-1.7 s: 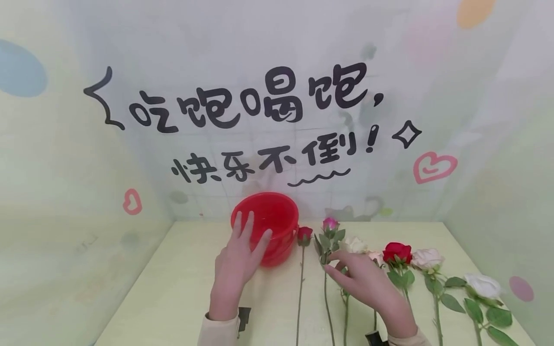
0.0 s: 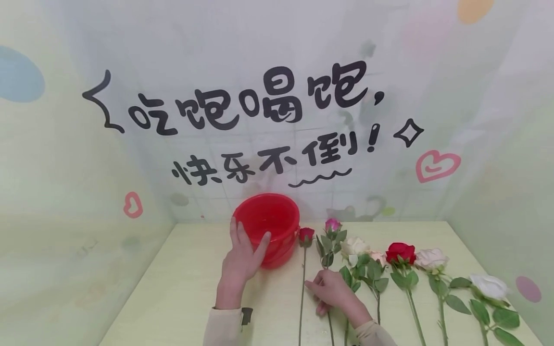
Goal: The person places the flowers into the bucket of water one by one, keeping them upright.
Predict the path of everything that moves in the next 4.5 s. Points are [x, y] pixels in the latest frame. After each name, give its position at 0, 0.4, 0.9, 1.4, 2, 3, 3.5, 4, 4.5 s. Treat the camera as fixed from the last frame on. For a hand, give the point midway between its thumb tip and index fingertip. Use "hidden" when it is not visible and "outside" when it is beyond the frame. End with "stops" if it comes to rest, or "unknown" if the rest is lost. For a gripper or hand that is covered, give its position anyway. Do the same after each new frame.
small red rose: [304, 279] [304, 278] [305, 278] [306, 277] [311, 275] [310, 258] [330, 239] [338, 222] [338, 199]
right hand: [301, 287] [297, 291] [297, 293] [298, 293] [301, 287] [302, 267] [318, 251] [324, 234] [324, 211]

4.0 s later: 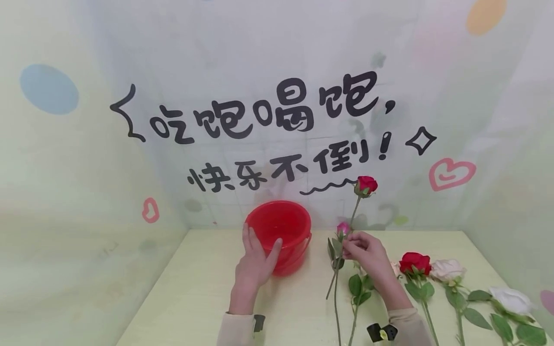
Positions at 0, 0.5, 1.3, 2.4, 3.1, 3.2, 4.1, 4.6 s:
small red rose: [350, 229] [350, 206] [354, 164] [303, 183] [293, 201] [292, 203] [287, 209] [285, 212]
right hand: [336, 241] [336, 217] [338, 179] [291, 193] [281, 210] [279, 212] [275, 223] [273, 228]

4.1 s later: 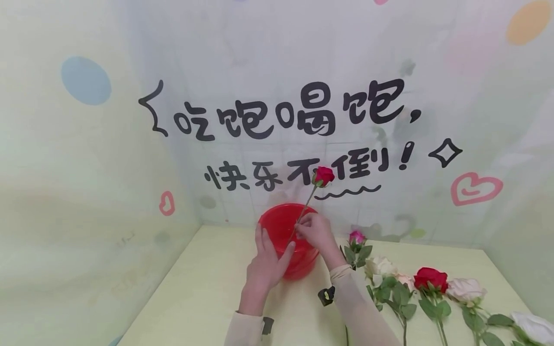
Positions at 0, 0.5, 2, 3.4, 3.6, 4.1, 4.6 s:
small red rose: [302, 212] [300, 215] [301, 218] [309, 223] stops
right hand: [289, 225] [287, 230] [289, 235] [293, 218] [297, 219] [327, 229] [343, 262]

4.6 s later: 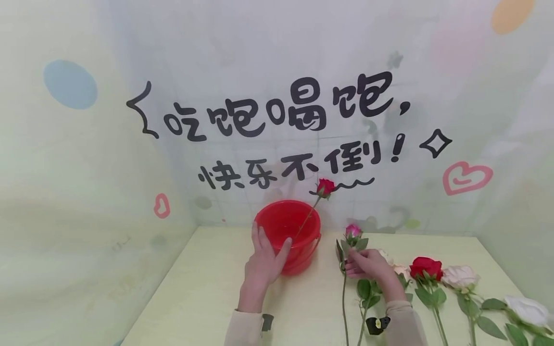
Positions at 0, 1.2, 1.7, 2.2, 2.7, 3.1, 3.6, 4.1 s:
bright pink rose: [345, 280] [345, 279] [342, 272] [353, 238] [361, 194] [363, 186] [352, 188] [332, 198]
right hand: [340, 256] [337, 272] [336, 262] [351, 221] [363, 182] [368, 177] [358, 177] [334, 189]

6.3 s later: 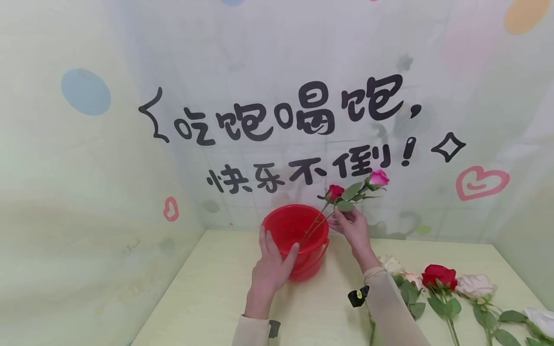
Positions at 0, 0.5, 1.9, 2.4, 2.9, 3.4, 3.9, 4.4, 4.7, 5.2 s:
cream white rose: [378, 308] [378, 308] [378, 308] [376, 308] [378, 306] [384, 296] [379, 258] [377, 211] [372, 200] [360, 185]
right hand: [328, 209] [337, 219] [374, 305] [369, 316] [369, 316] [374, 303] [369, 260] [367, 217] [362, 206] [348, 192]

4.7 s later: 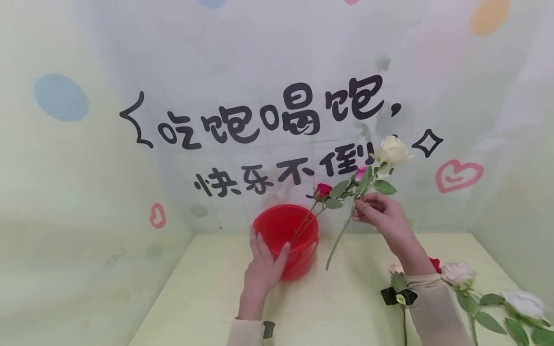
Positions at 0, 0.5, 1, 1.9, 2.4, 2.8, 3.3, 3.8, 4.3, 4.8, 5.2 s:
cream white rose: [358, 197] [347, 183] [340, 176] [319, 201] [318, 205] [319, 209] [320, 211] [314, 219] stops
right hand: [349, 203] [335, 190] [329, 186] [311, 206] [309, 215] [310, 219] [310, 220] [318, 227] [335, 243] [359, 265] [386, 287]

